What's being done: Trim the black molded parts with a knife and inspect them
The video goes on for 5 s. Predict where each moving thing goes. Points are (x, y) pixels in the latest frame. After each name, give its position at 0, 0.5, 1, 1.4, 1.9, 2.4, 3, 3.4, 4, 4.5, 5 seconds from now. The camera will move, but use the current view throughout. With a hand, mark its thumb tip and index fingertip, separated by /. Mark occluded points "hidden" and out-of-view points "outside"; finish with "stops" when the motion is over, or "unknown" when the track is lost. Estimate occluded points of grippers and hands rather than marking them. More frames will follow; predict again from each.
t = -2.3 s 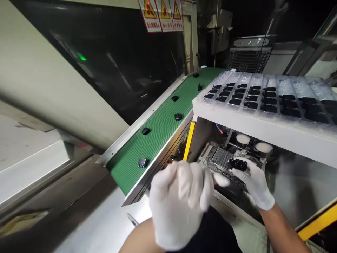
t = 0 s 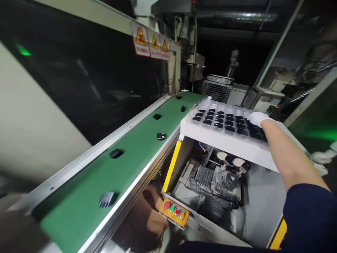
black molded part: (107, 200) (107, 200) (94, 202) outside hidden hidden hidden hidden hidden hidden hidden

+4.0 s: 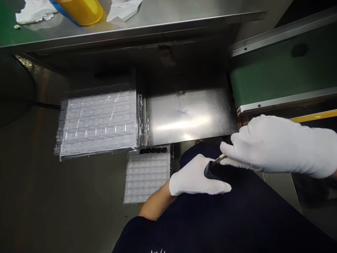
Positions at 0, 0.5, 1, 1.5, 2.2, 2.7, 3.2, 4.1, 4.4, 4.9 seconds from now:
slim trimming knife: (223, 157) (231, 150) (234, 158) (231, 150) (231, 140) (306, 61) (284, 79) (232, 125) (232, 136) (226, 142)
black molded part: (214, 171) (213, 170) (212, 167) (212, 162) (223, 141) (294, 82) stops
black molded part: (299, 51) (299, 51) (299, 51) (299, 51) (299, 51) (299, 51) hidden hidden (212, 149) (207, 152)
left hand: (231, 190)/(216, 189) (231, 190)/(216, 188) (229, 184)/(209, 177) (228, 174)/(215, 171) (239, 141)/(237, 132) (222, 134)/(216, 130) (221, 128)/(218, 126) unknown
right hand: (222, 163)/(246, 155) (233, 157)/(247, 150) (230, 159)/(251, 149) (226, 145)/(241, 137) (239, 131)/(238, 132) (300, 66)/(303, 70) unknown

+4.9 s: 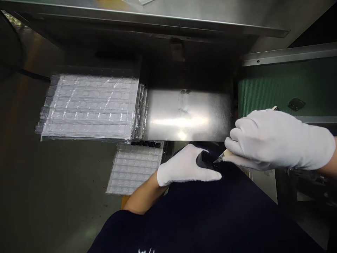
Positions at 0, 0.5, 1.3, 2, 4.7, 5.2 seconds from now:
slim trimming knife: (226, 153) (225, 155) (206, 145) (200, 123) hidden (215, 172)
black molded part: (206, 161) (204, 164) (199, 163) (188, 157) (206, 182) (207, 172)
left hand: (223, 178)/(206, 172) (221, 182)/(205, 176) (216, 178)/(212, 169) (202, 164)/(202, 151) (213, 186)/(205, 185) (214, 173)/(209, 175)
right hand: (226, 151)/(249, 148) (225, 154)/(245, 150) (203, 156)/(197, 142) (200, 128)/(200, 128) unknown

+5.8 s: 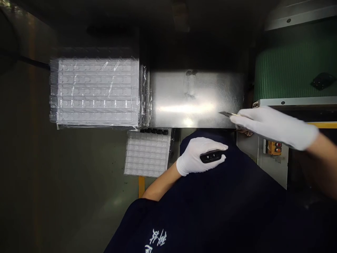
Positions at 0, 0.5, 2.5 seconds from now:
slim trimming knife: (234, 116) (213, 111) (209, 114)
black molded part: (211, 157) (203, 132) (308, 63)
left hand: (226, 157)/(228, 151) (215, 132)/(213, 132) (303, 172)/(288, 168)
right hand: (230, 119)/(242, 128) (217, 111)/(215, 110) outside

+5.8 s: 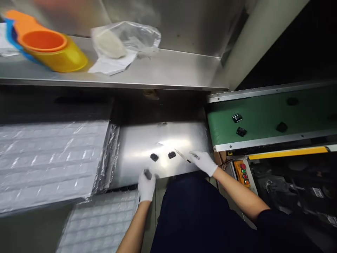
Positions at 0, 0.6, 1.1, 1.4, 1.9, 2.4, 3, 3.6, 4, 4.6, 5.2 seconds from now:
black molded part: (241, 131) (244, 125) (267, 194) (283, 215) (275, 198) (252, 196) (283, 195) hidden hidden hidden hidden
black molded part: (237, 118) (237, 118) (233, 120) (234, 118) (220, 161) (217, 185) (233, 194) (249, 191) (259, 193) (256, 194) (251, 187)
left hand: (154, 174)/(147, 168) (185, 150)/(183, 144) (236, 126)/(237, 118) (243, 126)/(237, 120) (232, 154)/(231, 155) (225, 188)/(227, 180) (242, 185)/(240, 188) (262, 186)/(258, 192) (275, 190)/(268, 190) (265, 203)/(265, 183) (262, 200)/(252, 176)

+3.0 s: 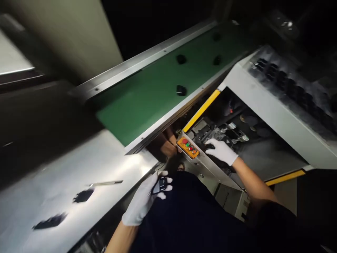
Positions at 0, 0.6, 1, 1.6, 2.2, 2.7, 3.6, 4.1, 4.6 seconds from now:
black molded part: (160, 185) (177, 169) (186, 164) (182, 168) (166, 169) (174, 178) (221, 130) (232, 124) hidden
left hand: (160, 172)/(166, 173) (181, 157)/(185, 162) (191, 153)/(191, 155) (184, 173)/(182, 153) (164, 181)/(158, 159) (122, 186)/(127, 177) (147, 176)/(149, 172) (165, 170)/(165, 168) unknown
right hand: (208, 152)/(207, 145) (243, 139)/(244, 134) (243, 141)/(245, 134) (179, 167)/(173, 160) (164, 178)/(164, 163) (174, 174)/(165, 171) (217, 135)/(216, 129) (231, 127)/(231, 123) (222, 127)/(225, 125)

